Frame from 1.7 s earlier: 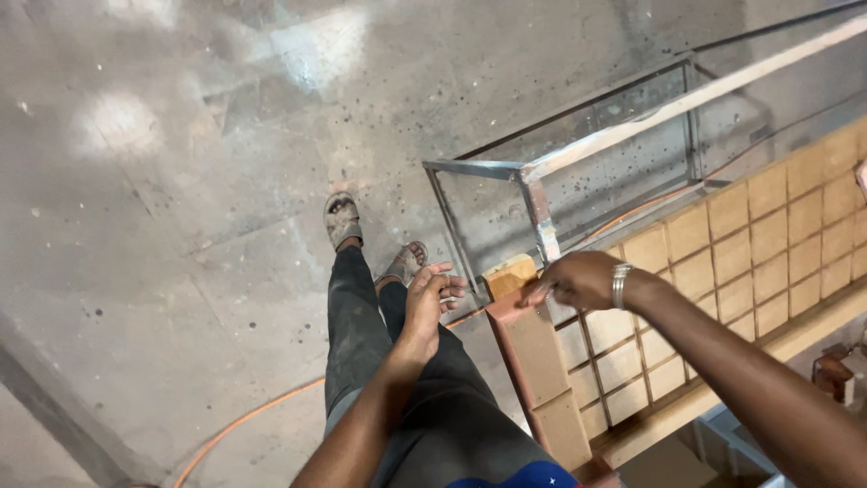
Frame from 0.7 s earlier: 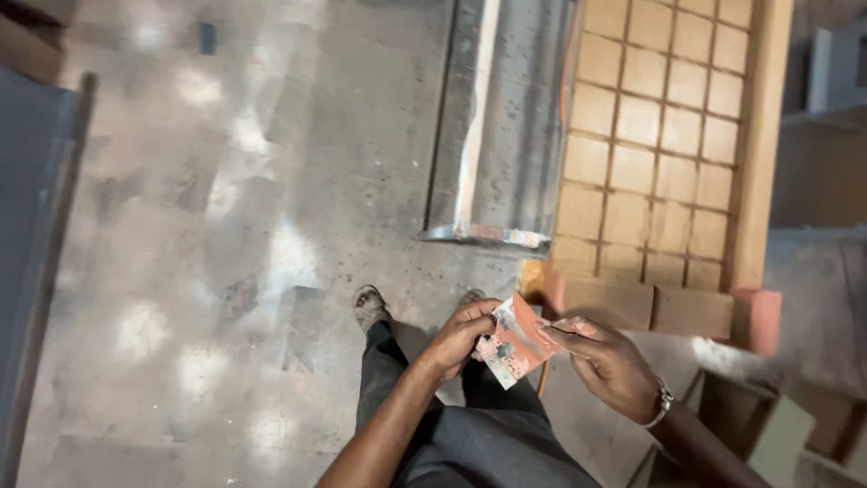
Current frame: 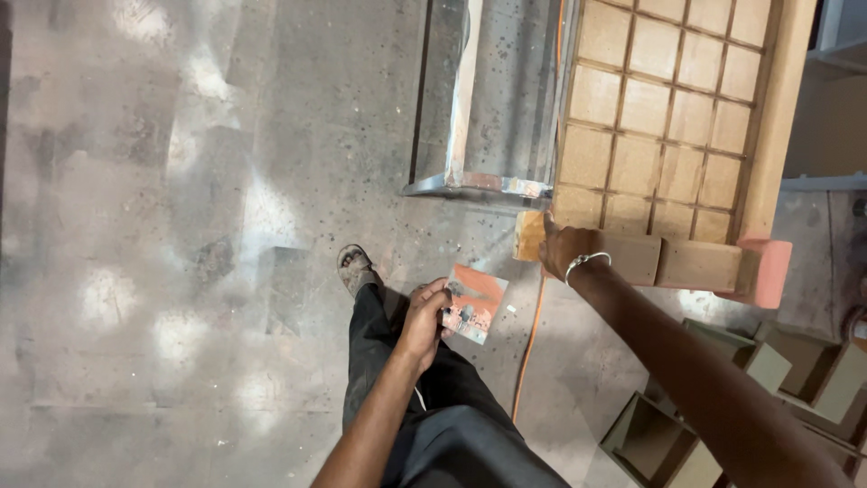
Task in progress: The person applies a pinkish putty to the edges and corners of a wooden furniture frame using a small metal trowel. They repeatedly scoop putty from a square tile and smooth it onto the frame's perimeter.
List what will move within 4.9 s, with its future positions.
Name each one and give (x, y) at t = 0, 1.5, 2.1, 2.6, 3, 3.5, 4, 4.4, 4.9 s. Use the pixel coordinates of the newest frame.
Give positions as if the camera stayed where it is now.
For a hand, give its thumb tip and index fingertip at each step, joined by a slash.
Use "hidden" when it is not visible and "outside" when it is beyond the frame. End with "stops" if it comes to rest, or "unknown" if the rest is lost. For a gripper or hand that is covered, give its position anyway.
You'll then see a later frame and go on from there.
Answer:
small putty-stained metal scraper: (473, 304) (506, 443) (571, 275) (605, 210) (623, 208) (623, 203) (593, 210) (543, 210) (440, 249)
left hand: (449, 299)/(454, 293) (486, 402)/(523, 389) (540, 286)/(548, 288) (548, 201)/(548, 205) (562, 198)/(565, 204) (569, 193)/(570, 202) (553, 202)/(554, 209) (520, 213)/(519, 216) (425, 231)/(438, 228)
right hand: (543, 244)/(549, 213) outside/(548, 416) (570, 287)/(576, 274) (590, 222)/(616, 205) (611, 219)/(633, 207) (610, 216)/(632, 204) (591, 226)/(606, 207) (569, 236)/(554, 223) (531, 250)/(560, 216)

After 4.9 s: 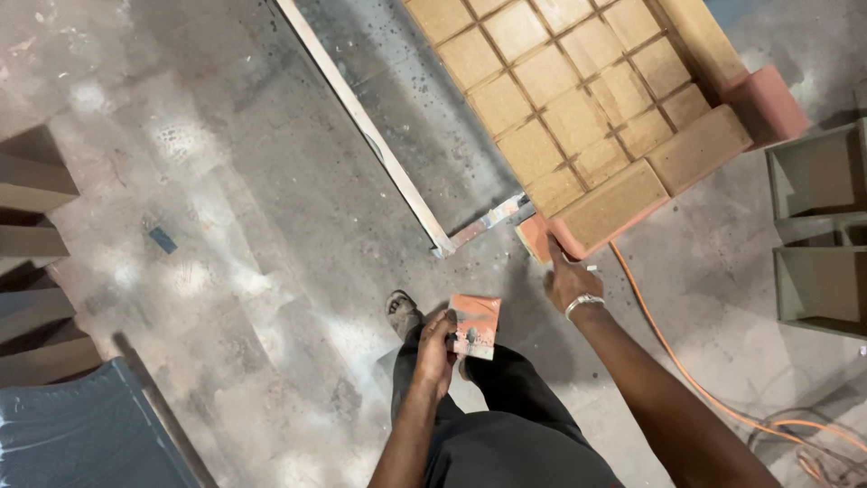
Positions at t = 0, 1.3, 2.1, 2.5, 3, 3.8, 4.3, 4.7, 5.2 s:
small putty-stained metal scraper: (474, 327) (514, 386) (534, 409) (588, 402) (490, 291) (313, 54) outside outside outside
left hand: (454, 321)/(463, 312) (495, 379)/(504, 364) (516, 399)/(525, 375) (559, 374)/(574, 352) (470, 287)/(483, 270) (287, 32)/(314, 22) outside outside outside
right hand: (550, 276)/(555, 234) (607, 334)/(558, 317) (606, 264)/(554, 257) (632, 382)/(576, 365) (559, 324)/(518, 299) (337, 48)/outside outside outside outside

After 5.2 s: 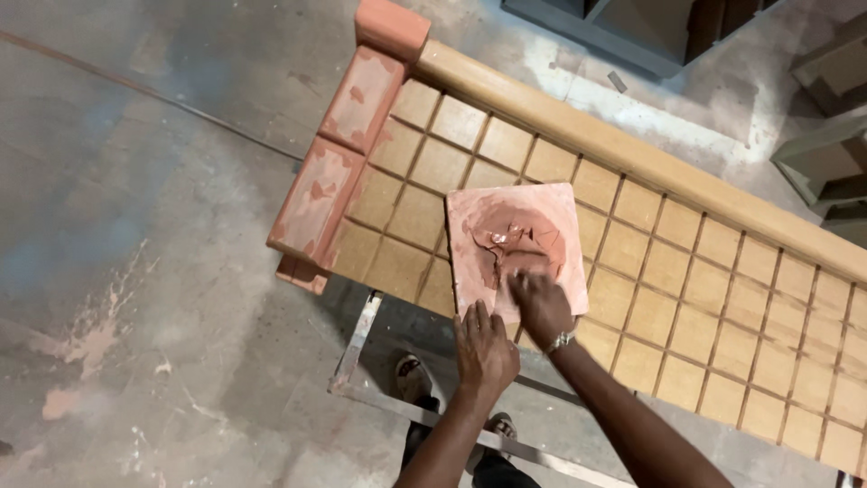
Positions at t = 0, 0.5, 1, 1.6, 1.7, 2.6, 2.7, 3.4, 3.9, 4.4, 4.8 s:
small putty-stained metal scraper: (520, 271) (499, 294) (513, 264) (490, 294) (488, 307) (559, 335) (623, 370) outside outside outside outside
left hand: (507, 343)/(492, 314) (494, 333)/(484, 315) (492, 338)/(482, 317) (494, 344)/(479, 323) (495, 345)/(479, 322) (494, 395)/(494, 402) (516, 407)/(519, 423) outside outside outside outside
right hand: (524, 292)/(520, 274) (515, 282)/(504, 271) (513, 282)/(505, 268) (501, 280)/(491, 270) (499, 292)/(490, 285) (571, 341)/(556, 330) (637, 373)/(621, 365) outside outside outside outside

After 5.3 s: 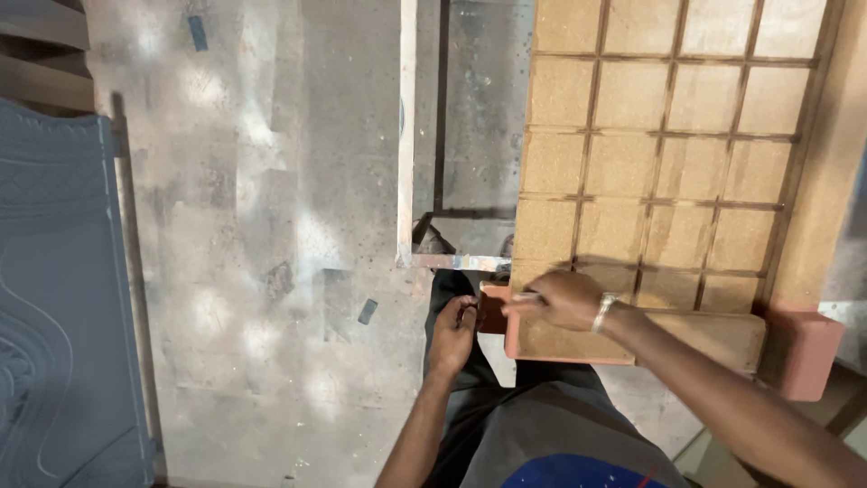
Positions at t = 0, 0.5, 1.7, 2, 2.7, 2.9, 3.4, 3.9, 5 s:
small putty-stained metal scraper: (523, 302) (563, 314) (567, 299) (546, 299) (600, 286) (589, 296) (641, 292) (624, 289) (669, 278)
left hand: (471, 308)/(476, 303) (477, 303)/(479, 296) (495, 287)/(497, 273) (512, 278)/(516, 264) (520, 275)/(523, 261) (529, 272)/(533, 258) (538, 268)/(539, 256) (553, 265)/(552, 253) (542, 279)/(541, 268)
right hand: (537, 308)/(537, 305) (588, 328)/(572, 313) (586, 306)/(577, 298) (555, 309)/(564, 307) (621, 294)/(607, 277) (593, 305)/(590, 296) (665, 305)/(644, 284) (631, 294)/(625, 282) (686, 301)/(666, 276)

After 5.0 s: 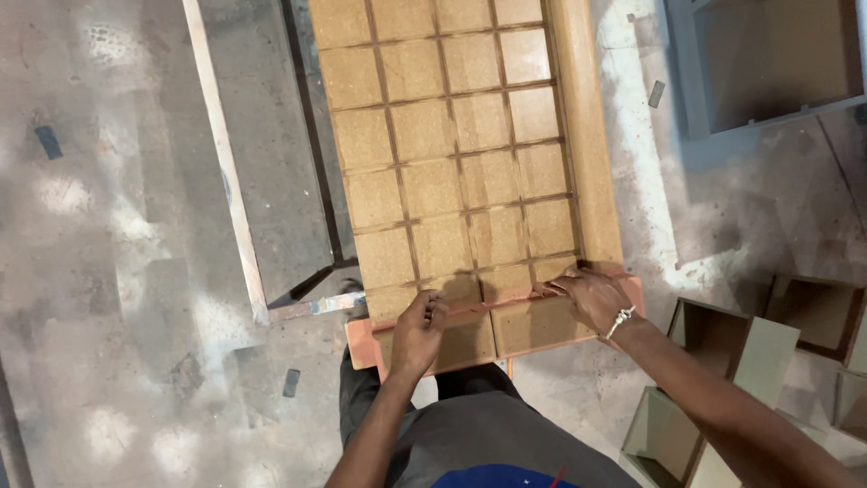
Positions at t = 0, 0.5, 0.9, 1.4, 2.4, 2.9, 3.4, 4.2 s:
small putty-stained metal scraper: (555, 287) (563, 275) (553, 273) (569, 224) outside outside (352, 66) (480, 392)
left hand: (443, 307)/(443, 297) (435, 316)/(436, 307) (480, 370)/(492, 369) (534, 334)/(550, 343) outside outside (461, 151)/(456, 147) (478, 420)/(469, 411)
right hand: (572, 305)/(553, 287) (571, 278)/(561, 274) (567, 274)/(553, 266) (576, 216)/(559, 213) outside outside unknown

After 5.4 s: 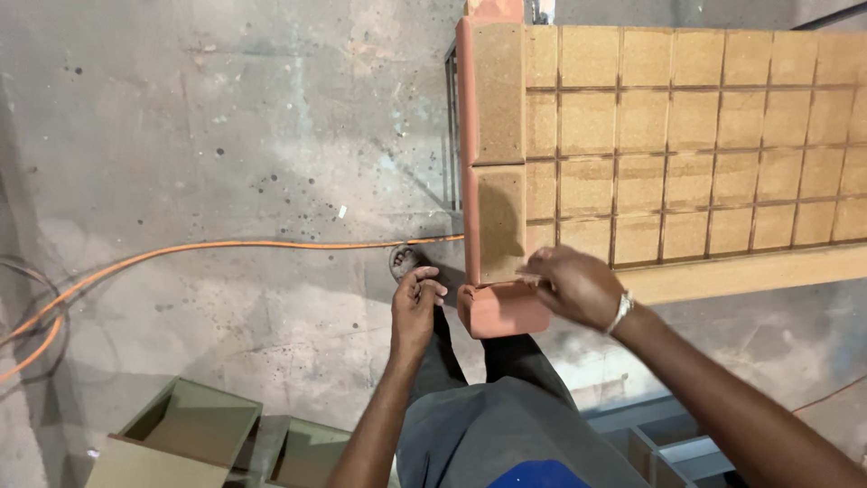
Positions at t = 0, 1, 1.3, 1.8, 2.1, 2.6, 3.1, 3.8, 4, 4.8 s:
small putty-stained metal scraper: (531, 274) (487, 282) (523, 237) (503, 193) (498, 174) (496, 171) (761, 220) outside outside hidden
left hand: (430, 282)/(436, 271) (435, 278)/(441, 267) (439, 278)/(443, 268) (440, 269)/(444, 258) (435, 272)/(438, 261) (427, 263)/(434, 251) (527, 235)/(534, 226) (769, 244)/(763, 240) (821, 247)/(812, 245) (821, 259)/(811, 251)
right hand: (539, 291)/(522, 279) (492, 293)/(498, 282) (534, 247)/(518, 235) (517, 211)/(502, 181) (514, 193)/(506, 162) (523, 180)/(513, 175) (769, 225)/(770, 206) outside outside unknown

